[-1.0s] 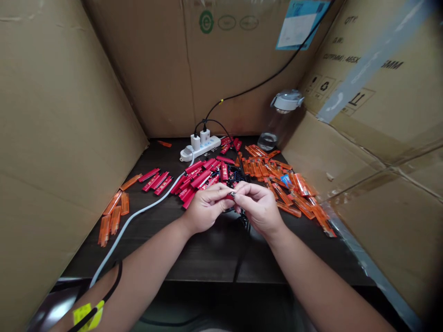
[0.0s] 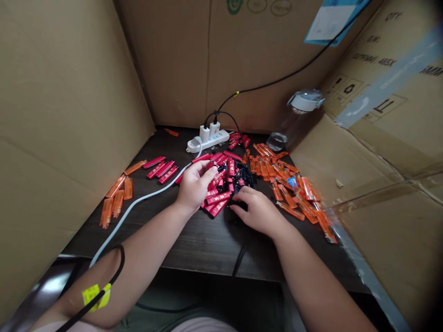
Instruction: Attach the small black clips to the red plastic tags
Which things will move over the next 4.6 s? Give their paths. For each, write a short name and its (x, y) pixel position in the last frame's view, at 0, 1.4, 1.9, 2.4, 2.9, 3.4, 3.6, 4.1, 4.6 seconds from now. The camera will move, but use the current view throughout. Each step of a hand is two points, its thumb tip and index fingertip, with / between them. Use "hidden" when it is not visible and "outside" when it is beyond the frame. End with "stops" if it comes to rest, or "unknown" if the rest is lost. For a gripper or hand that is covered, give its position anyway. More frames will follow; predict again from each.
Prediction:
red plastic tag: (206, 169) (229, 190) (229, 191) (230, 190) (224, 184) (213, 177) (210, 179) (207, 181) (217, 188)
small black clip: hidden (241, 189) (239, 188) (241, 188) (245, 186) (240, 195) (237, 203) hidden hidden
left hand: (219, 167)/(218, 166) (238, 193)/(244, 188) (238, 195)/(245, 188) (240, 194)/(246, 190) (235, 182)/(235, 181) (221, 169)/(218, 180) (219, 170)/(216, 180) (212, 168)/(213, 181) (227, 173)/(224, 184)
right hand: (232, 206)/(231, 204) (242, 196)/(244, 194) (245, 194)/(237, 187) (244, 193)/(244, 194) (247, 190)/(245, 185) (241, 198)/(240, 198) (240, 207)/(236, 205) (247, 224)/(245, 223) (245, 225)/(242, 227)

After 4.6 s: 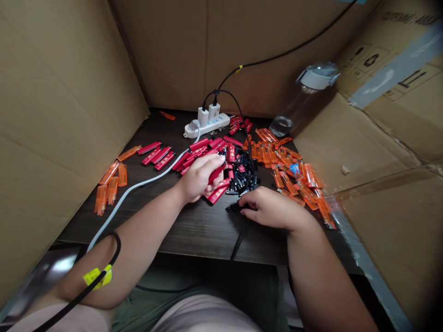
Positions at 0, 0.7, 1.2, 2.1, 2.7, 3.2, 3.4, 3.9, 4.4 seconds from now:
red plastic tag: (216, 173) (220, 185) (225, 185) (224, 183) (223, 182) (223, 186) (225, 186) (227, 186) (220, 181)
small black clip: (239, 206) (244, 172) (239, 175) (234, 174) (232, 174) (235, 173) (237, 174) (239, 176) (229, 173)
left hand: (227, 157)/(223, 169) (233, 164)/(234, 182) (239, 169)/(236, 184) (235, 168)/(232, 177) (232, 166)/(230, 176) (235, 163)/(236, 181) (236, 166)/(236, 181) (239, 169)/(234, 192) (226, 164)/(225, 188)
right hand: (244, 211)/(241, 213) (248, 177)/(247, 172) (242, 179)/(240, 175) (238, 179)/(232, 175) (235, 182)/(233, 174) (232, 179)/(234, 172) (234, 179)/(234, 175) (235, 181)/(235, 176) (238, 181)/(233, 174)

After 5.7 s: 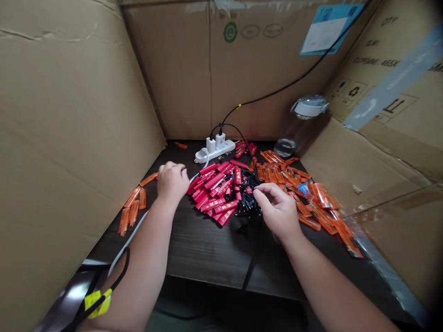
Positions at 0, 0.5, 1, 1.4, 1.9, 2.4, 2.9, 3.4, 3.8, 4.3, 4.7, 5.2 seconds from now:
red plastic tag: hidden (227, 195) (228, 196) (209, 178) (211, 179) (212, 181) (223, 190) (231, 201) (234, 200) (236, 200) (236, 200) (235, 194)
small black clip: hidden hidden hidden hidden hidden (256, 197) (263, 186) (251, 195) (245, 198) (241, 199) (240, 199) (240, 190)
left hand: (188, 173)/(188, 172) (234, 206)/(228, 206) (229, 197)/(229, 196) (218, 179)/(215, 178) (219, 176)/(218, 184) (221, 178)/(220, 183) (234, 189)/(231, 192) (244, 203)/(242, 203) (239, 201)/(239, 198) (238, 201)/(239, 198) (238, 202)/(239, 198) (235, 196)/(237, 192)
right hand: (255, 191)/(254, 193) (254, 192)/(253, 196) (255, 192)/(253, 197) (263, 184)/(261, 190) (252, 201)/(250, 204) (256, 197)/(255, 202) (262, 187)/(262, 191) (252, 193)/(253, 200) (249, 194)/(252, 201) (247, 196)/(249, 202) (247, 194)/(248, 198) (238, 196)/(239, 194)

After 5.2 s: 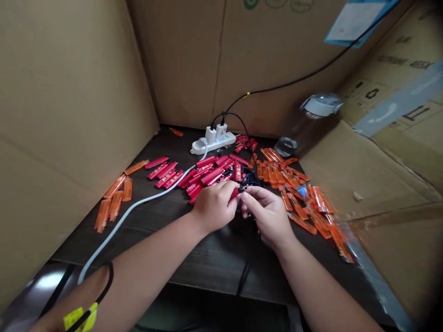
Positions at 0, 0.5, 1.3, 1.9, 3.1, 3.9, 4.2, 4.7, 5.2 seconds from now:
red plastic tag: (235, 193) (236, 195) (237, 191) (239, 192) (242, 193) (245, 194) stops
small black clip: (242, 189) (243, 193) (252, 189) (252, 190) (252, 191) (253, 193) stops
left hand: (234, 194)/(237, 191) (237, 197)/(238, 196) (245, 195)/(246, 191) (244, 196)/(245, 192) (250, 199)/(254, 191) (250, 201)/(259, 195) (251, 201)/(259, 196) (249, 202)/(259, 197) (251, 203)/(260, 200)
right hand: (240, 196)/(239, 193) (241, 194)/(242, 196) (257, 188)/(258, 184) (257, 191)/(256, 187) (253, 198)/(253, 197) (257, 197)/(256, 202) (256, 199)/(255, 204) stops

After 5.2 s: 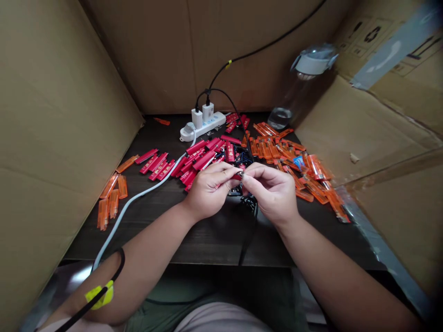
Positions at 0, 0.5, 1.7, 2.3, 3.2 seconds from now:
red plastic tag: (235, 176) (232, 173) (233, 176) (189, 150) (189, 154)
small black clip: (241, 172) (238, 169) (240, 173) (193, 142) (191, 145)
left hand: (241, 180)/(250, 176) (240, 177)/(247, 170) (244, 179)/(250, 176) (198, 148)/(197, 145) (196, 145)/(197, 153)
right hand: (243, 176)/(244, 182) (244, 174)/(241, 178) (244, 175)/(243, 177) (252, 162)/(252, 167) (240, 174)/(240, 177)

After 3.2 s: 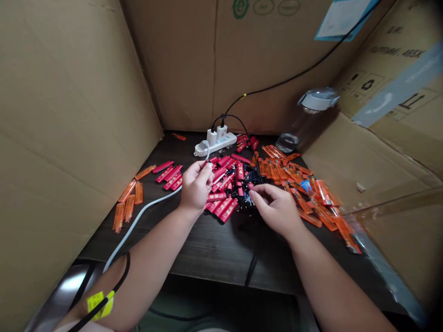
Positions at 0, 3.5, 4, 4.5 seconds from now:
red plastic tag: (206, 171) (210, 173) (203, 169) (183, 157)
small black clip: (209, 162) (216, 165) (207, 160) (184, 152)
left hand: (214, 163)/(213, 170) (220, 169)/(219, 167) (211, 164)/(210, 162) (189, 155)/(190, 155)

